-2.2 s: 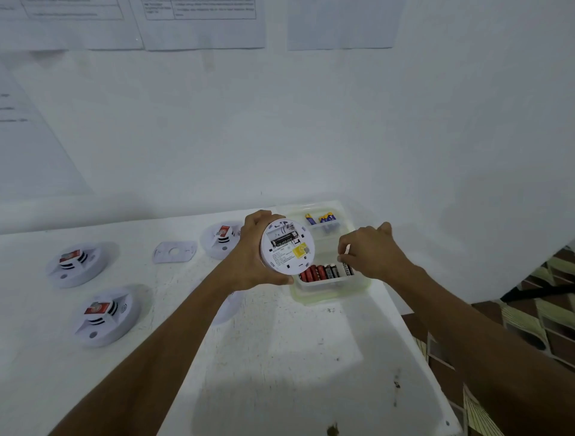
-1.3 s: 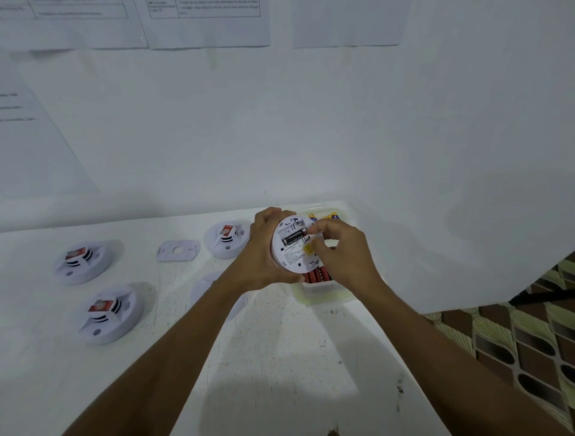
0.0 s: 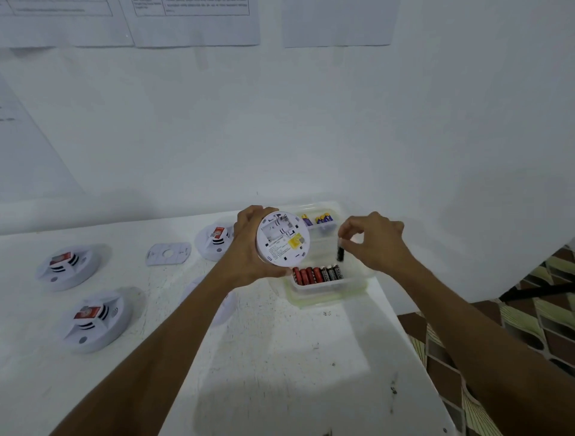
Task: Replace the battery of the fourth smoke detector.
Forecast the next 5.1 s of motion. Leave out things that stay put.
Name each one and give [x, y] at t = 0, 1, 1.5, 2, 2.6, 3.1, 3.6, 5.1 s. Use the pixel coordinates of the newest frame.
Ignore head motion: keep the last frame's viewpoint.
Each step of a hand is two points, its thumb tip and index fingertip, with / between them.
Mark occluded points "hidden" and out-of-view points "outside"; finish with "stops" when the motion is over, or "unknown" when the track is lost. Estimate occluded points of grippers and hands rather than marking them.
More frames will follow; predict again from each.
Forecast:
white round smoke detector: [283, 239] [262, 216] [266, 219] [274, 230] [270, 234] [265, 223] [263, 217] [260, 241]
black AA battery: [341, 253] [345, 273] stops
blue and yellow AA battery: hidden [309, 223] [296, 199] [274, 224] [267, 228] [262, 218] [260, 211] [258, 233]
blue and yellow AA battery: hidden hidden hidden hidden hidden [317, 221] [309, 223] [254, 226]
left hand: [294, 273]/[281, 211] [272, 248]/[258, 193] [277, 249]/[262, 199] [290, 254]/[272, 202] [285, 262]/[267, 210] [277, 253]/[262, 201] [274, 245]/[260, 194] [274, 268]/[257, 211]
right hand: [339, 237]/[341, 237] [305, 218]/[303, 213] [298, 199]/[297, 191] [280, 215]/[288, 214] [281, 227]/[278, 223] [320, 216]/[313, 210] [308, 227]/[304, 222] [245, 231]/[261, 202]

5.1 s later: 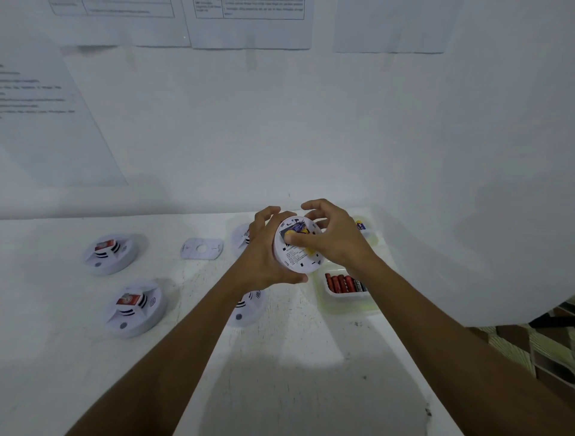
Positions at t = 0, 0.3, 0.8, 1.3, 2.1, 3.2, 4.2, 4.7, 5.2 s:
white round smoke detector: [299, 245] [292, 251] [211, 243] [163, 238] [127, 231] [202, 239] [197, 240] [201, 239] [195, 238]
white mounting plate: [202, 248] [202, 248] hidden hidden [189, 249] [209, 235] [205, 236] [202, 235] [197, 236]
blue and yellow AA battery: [297, 236] [288, 242] [208, 235] [163, 229] [126, 224] hidden hidden hidden hidden
blue and yellow AA battery: [294, 229] [289, 234] [205, 228] [161, 222] [122, 217] hidden hidden hidden hidden
left hand: [312, 273]/[298, 215] [305, 284]/[294, 219] [217, 280]/[211, 216] [170, 268]/[165, 216] [131, 264]/[128, 210] [214, 271]/[205, 221] [208, 265]/[205, 221] [211, 271]/[198, 211] [207, 265]/[199, 220]
right hand: [285, 234]/[301, 206] [275, 239]/[290, 224] [225, 229]/[226, 215] [177, 225]/[178, 218] [190, 255]/[187, 227] [218, 223]/[219, 216] [186, 242]/[212, 214] [182, 239]/[207, 212] [177, 235]/[205, 213]

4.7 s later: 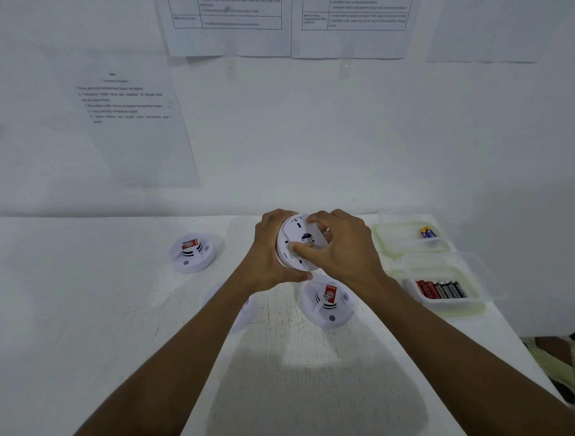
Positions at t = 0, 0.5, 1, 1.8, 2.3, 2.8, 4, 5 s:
white round smoke detector: [300, 242] [297, 241] [295, 244] [307, 246] [298, 237] [290, 235] [280, 229] [279, 230]
left hand: [311, 274]/[296, 215] [317, 268]/[295, 224] [308, 272]/[296, 225] [296, 245]/[293, 214] [288, 239]/[285, 218] [282, 239]/[279, 215] [270, 232]/[270, 211] [269, 236]/[269, 211]
right hand: [290, 242]/[306, 216] [287, 238]/[305, 217] [291, 233]/[307, 221] [318, 214]/[319, 207] [298, 254]/[309, 224] [291, 250]/[302, 221] [290, 234]/[290, 213] [287, 234]/[289, 213]

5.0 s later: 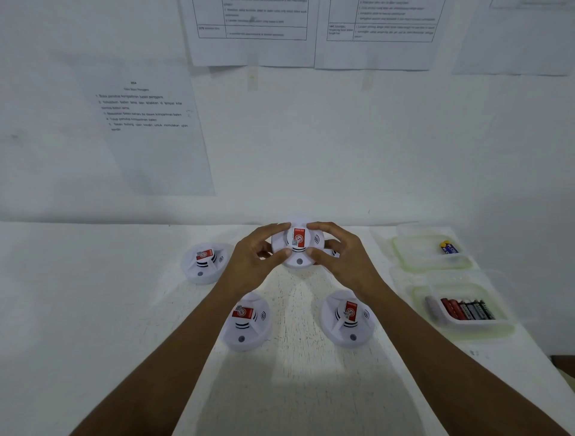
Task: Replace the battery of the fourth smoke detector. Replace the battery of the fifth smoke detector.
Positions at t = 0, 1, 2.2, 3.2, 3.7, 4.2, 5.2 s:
white round smoke detector: [298, 243] [295, 242] [290, 243] [278, 258] stops
white round smoke detector: [334, 253] [334, 253] [334, 253] [334, 253] [346, 255] [379, 246] [396, 268]
white mounting plate: hidden hidden hidden hidden hidden [381, 248] [404, 268]
left hand: [289, 249]/[288, 224] [287, 251]/[285, 225] [282, 251]/[279, 226] [289, 250]/[286, 229] [336, 268]/[333, 248] [372, 263]/[343, 223] [400, 299]/[379, 241]
right hand: [307, 248]/[308, 226] [304, 248]/[306, 226] [297, 251]/[299, 229] [318, 243]/[314, 231] [365, 264]/[356, 245] [393, 245]/[403, 205] [380, 274]/[384, 240]

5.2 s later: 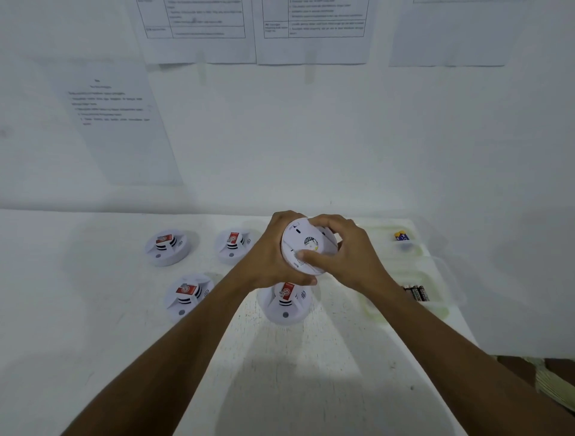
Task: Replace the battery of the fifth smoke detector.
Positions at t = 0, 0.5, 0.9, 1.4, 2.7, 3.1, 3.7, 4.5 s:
white round smoke detector: [308, 245] [291, 235] [256, 229] [263, 223] [338, 261] [353, 257] [408, 265] [430, 266]
white mounting plate: [310, 244] [299, 233] [312, 229] [308, 248] stops
black AA battery: hidden hidden [259, 229] [270, 227] [334, 246] [338, 242] [422, 266] hidden
black AA battery: hidden hidden [263, 235] [272, 234] [338, 254] [344, 249] [360, 252] [374, 252]
left hand: [317, 276]/[306, 223] [309, 263]/[297, 221] [273, 272]/[264, 219] [279, 270]/[273, 215] [344, 301]/[336, 230] [350, 297]/[349, 232] [372, 300]/[375, 232] [389, 302]/[390, 233]
right hand: [298, 252]/[309, 222] [296, 248]/[298, 216] [325, 224]/[314, 207] [312, 220]/[303, 215] [323, 253]/[346, 240] [333, 248]/[335, 230] [424, 252]/[423, 250] [405, 257]/[399, 252]

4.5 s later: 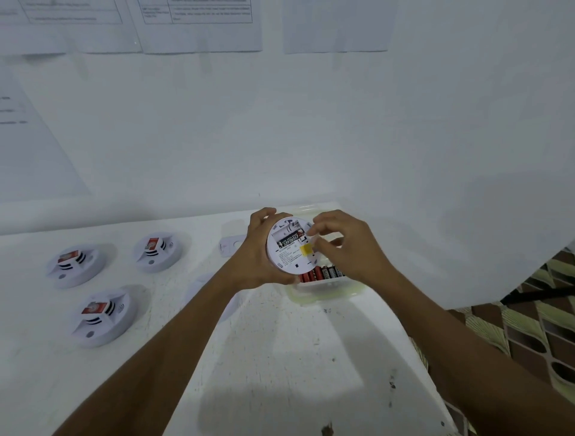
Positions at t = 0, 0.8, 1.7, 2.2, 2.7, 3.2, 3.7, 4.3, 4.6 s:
white round smoke detector: [293, 245] [281, 240] [290, 234] [276, 220] [261, 220] [255, 217] [257, 217] [258, 217] [266, 221]
black AA battery: [290, 238] [278, 233] [350, 265] stops
blue and yellow AA battery: hidden hidden [329, 217] [329, 217] [329, 217] [329, 217] [295, 228] [298, 219] [278, 205]
clear plastic container: [314, 214] [314, 214] [314, 214] [314, 214] [307, 208] [292, 192] stops
left hand: [302, 283]/[296, 217] [294, 270]/[286, 213] [297, 269]/[288, 209] [284, 255]/[275, 200] [270, 252]/[259, 200] [265, 247]/[251, 198] [267, 246]/[254, 198] [268, 247]/[255, 198] [277, 249]/[264, 202]
right hand: [315, 238]/[309, 235] [292, 226]/[292, 226] [340, 248]/[345, 250] [337, 208]/[334, 206] [346, 204]/[336, 201] [326, 206]/[322, 201] [292, 223]/[291, 220] [297, 210]/[294, 206] [282, 199]/[282, 194]

